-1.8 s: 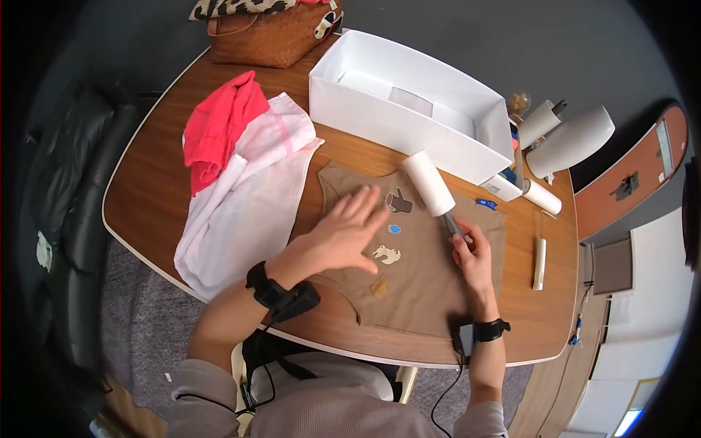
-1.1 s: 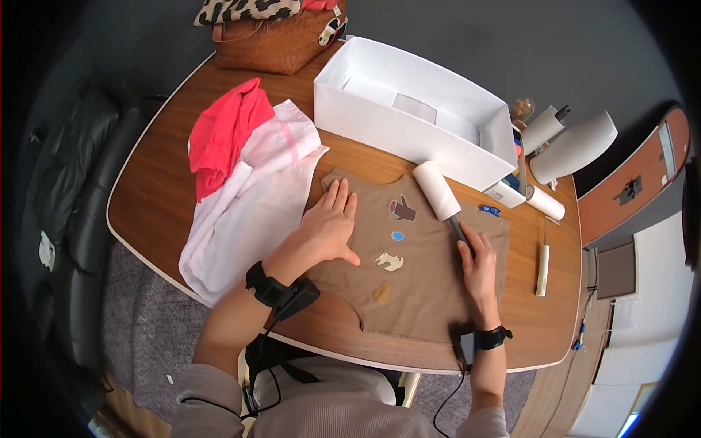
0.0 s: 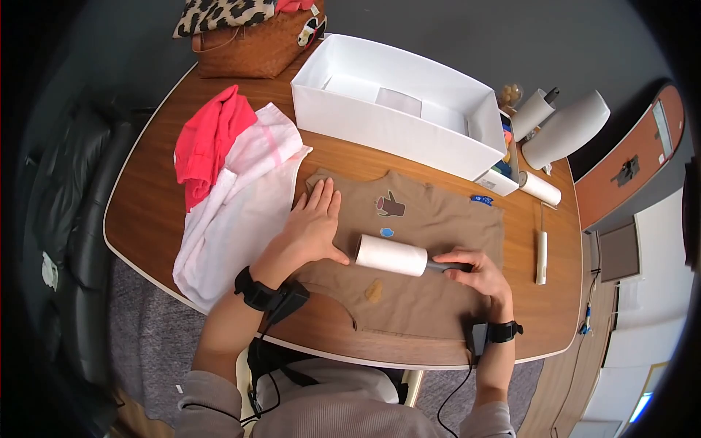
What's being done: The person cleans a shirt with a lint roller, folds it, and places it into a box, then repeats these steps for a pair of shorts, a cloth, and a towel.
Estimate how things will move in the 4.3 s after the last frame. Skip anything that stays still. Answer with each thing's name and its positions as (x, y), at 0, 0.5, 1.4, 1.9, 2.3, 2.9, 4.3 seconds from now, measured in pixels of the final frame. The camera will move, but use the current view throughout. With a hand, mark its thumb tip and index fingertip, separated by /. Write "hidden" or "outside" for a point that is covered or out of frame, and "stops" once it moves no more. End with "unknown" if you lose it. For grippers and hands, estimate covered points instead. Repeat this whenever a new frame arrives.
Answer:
white lint roller with gray handle: (405, 258) (452, 197) (455, 203) (434, 264) (479, 211) (443, 247) (486, 223)
right hand: (448, 276)/(438, 261) (474, 235)/(476, 220) (479, 240)/(479, 223) (474, 277)/(464, 263) (501, 245)/(497, 233) (476, 270)/(470, 253) (508, 259)/(505, 245)

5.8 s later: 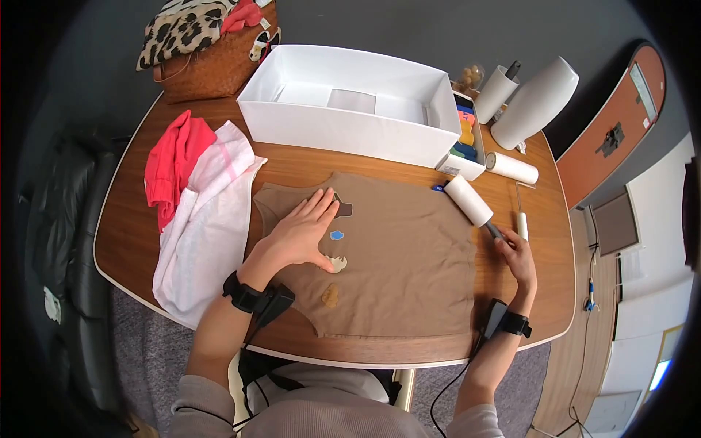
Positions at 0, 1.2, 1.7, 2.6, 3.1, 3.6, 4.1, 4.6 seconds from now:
white lint roller with gray handle: (474, 208) (466, 226) (438, 225) (443, 252) (478, 202) (393, 262) (402, 338) (350, 269)
right hand: (498, 241)/(495, 231) (490, 258)/(487, 242) (468, 253)/(465, 238) (479, 269)/(474, 252) (498, 240)/(501, 226) (435, 277)/(425, 261) (445, 321)/(429, 313) (397, 284)/(386, 268)

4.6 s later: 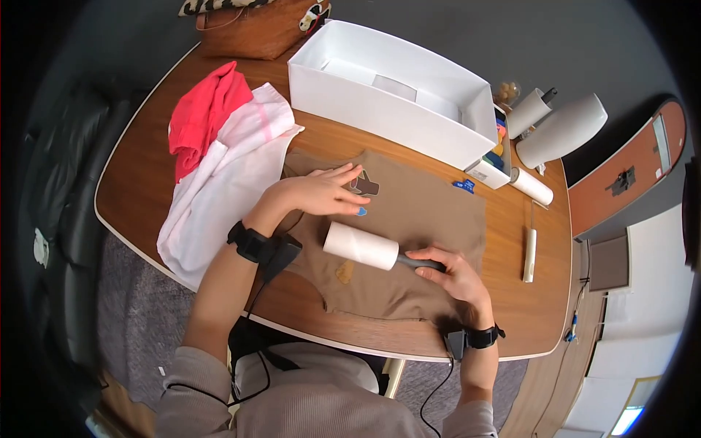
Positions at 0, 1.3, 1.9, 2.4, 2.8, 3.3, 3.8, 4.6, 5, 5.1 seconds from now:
white lint roller with gray handle: (376, 252) (417, 326) (444, 260) (453, 330) (469, 271) (464, 304) (477, 273) (475, 340) (429, 225) (395, 210)
left hand: (353, 214)/(366, 198) (327, 238)/(370, 198) (353, 282)/(393, 221) (352, 286)/(400, 223) (426, 250)/(454, 228) unknown
right hand: (419, 274)/(411, 255) (459, 315)/(447, 307) (479, 278)/(474, 264) (488, 320)/(478, 311) (499, 287)/(497, 273) (498, 308)/(491, 295) (506, 290)/(506, 276) (505, 333)/(497, 322) (465, 256)/(462, 238) (440, 242)/(437, 223)

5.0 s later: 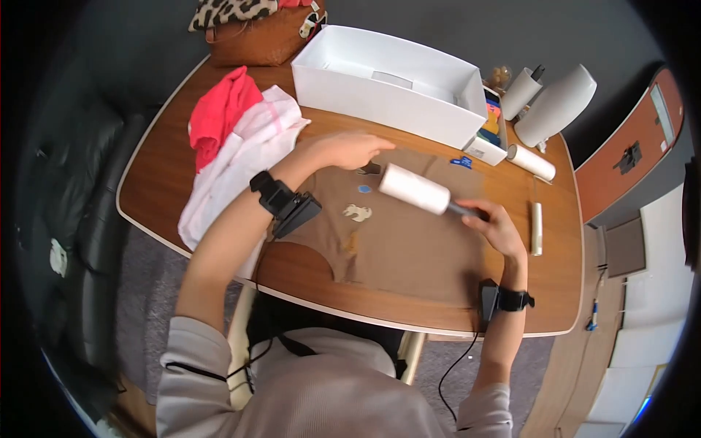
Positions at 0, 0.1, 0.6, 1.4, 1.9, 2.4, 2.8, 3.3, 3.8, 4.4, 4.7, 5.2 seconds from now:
white lint roller with gray handle: (427, 195) (395, 182) (355, 196) (381, 216) (405, 172) (415, 174) (376, 155) (398, 147) (415, 166) (404, 168) (371, 186) (351, 270)
brown sleeveless shirt: (388, 221) (388, 221) (388, 221) (388, 221) (388, 221) (417, 229) stops
left hand: (378, 155)/(392, 147) (353, 151)/(369, 145) (335, 157)/(346, 166) (326, 198)/(346, 171) (326, 211)/(354, 181) (327, 233)/(363, 201) (321, 233)/(365, 206) (331, 231)/(366, 199) (333, 217)/(358, 178) (332, 153)/(341, 138) (318, 129)/(329, 128) (337, 192)/(339, 150)
right hand: (464, 221)/(461, 205) (438, 208)/(434, 192) (400, 217)/(393, 202) (423, 227)/(413, 215) (441, 201)/(436, 191) (447, 201)/(439, 193) (412, 181)/(409, 170) (432, 179)/(425, 171) (449, 193)/(445, 184) (442, 198)/(438, 183) (411, 209)/(405, 194) (394, 261)/(379, 251)

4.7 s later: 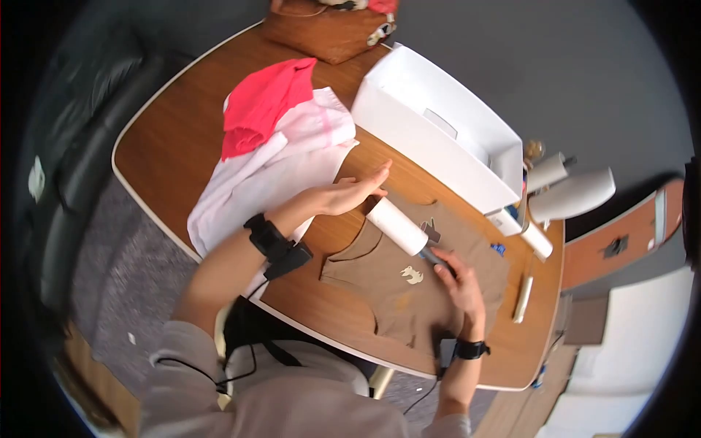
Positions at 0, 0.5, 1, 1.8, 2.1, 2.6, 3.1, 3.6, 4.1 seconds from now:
white lint roller with gray handle: (406, 234) (365, 312) (358, 285) (405, 314) (418, 303) (436, 232) (436, 223) (467, 217) (474, 230)
left hand: (384, 169)/(383, 162) (376, 234)/(385, 187) (338, 254)/(382, 212) unknown
right hand: (437, 268)/(436, 253) (413, 314)/(401, 301) (403, 302)/(394, 287) (439, 318)/(429, 307) (450, 305)/(442, 294) (451, 264)/(450, 251) (446, 266)/(448, 247) (464, 263)/(469, 244) (480, 270)/(482, 254)

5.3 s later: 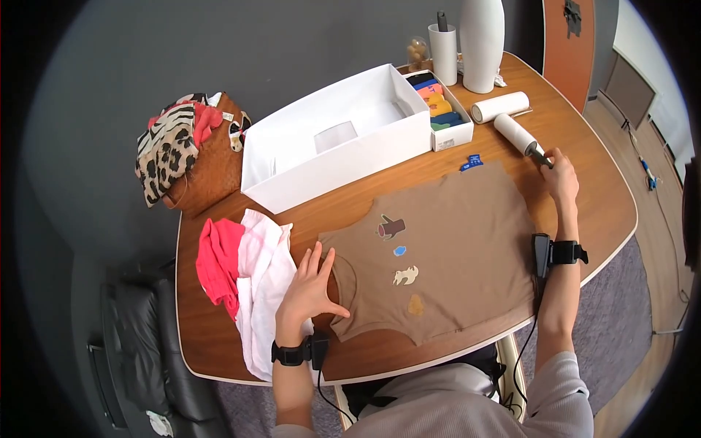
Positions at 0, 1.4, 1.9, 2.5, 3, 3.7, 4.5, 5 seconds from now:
white lint roller with gray handle: (521, 139) (502, 156) (502, 156) (502, 156) (502, 156) (498, 154) (387, 222) (393, 188)
brown sleeveless shirt: (432, 257) (379, 193) (384, 237) (395, 252) (402, 260) stops
right hand: (545, 166)/(549, 157) (489, 106)/(485, 97) (509, 231)/(504, 220) (491, 215)/(491, 204) (495, 230)/(475, 194) (510, 171)/(515, 156) (432, 226)/(427, 211) (427, 203)/(429, 195)

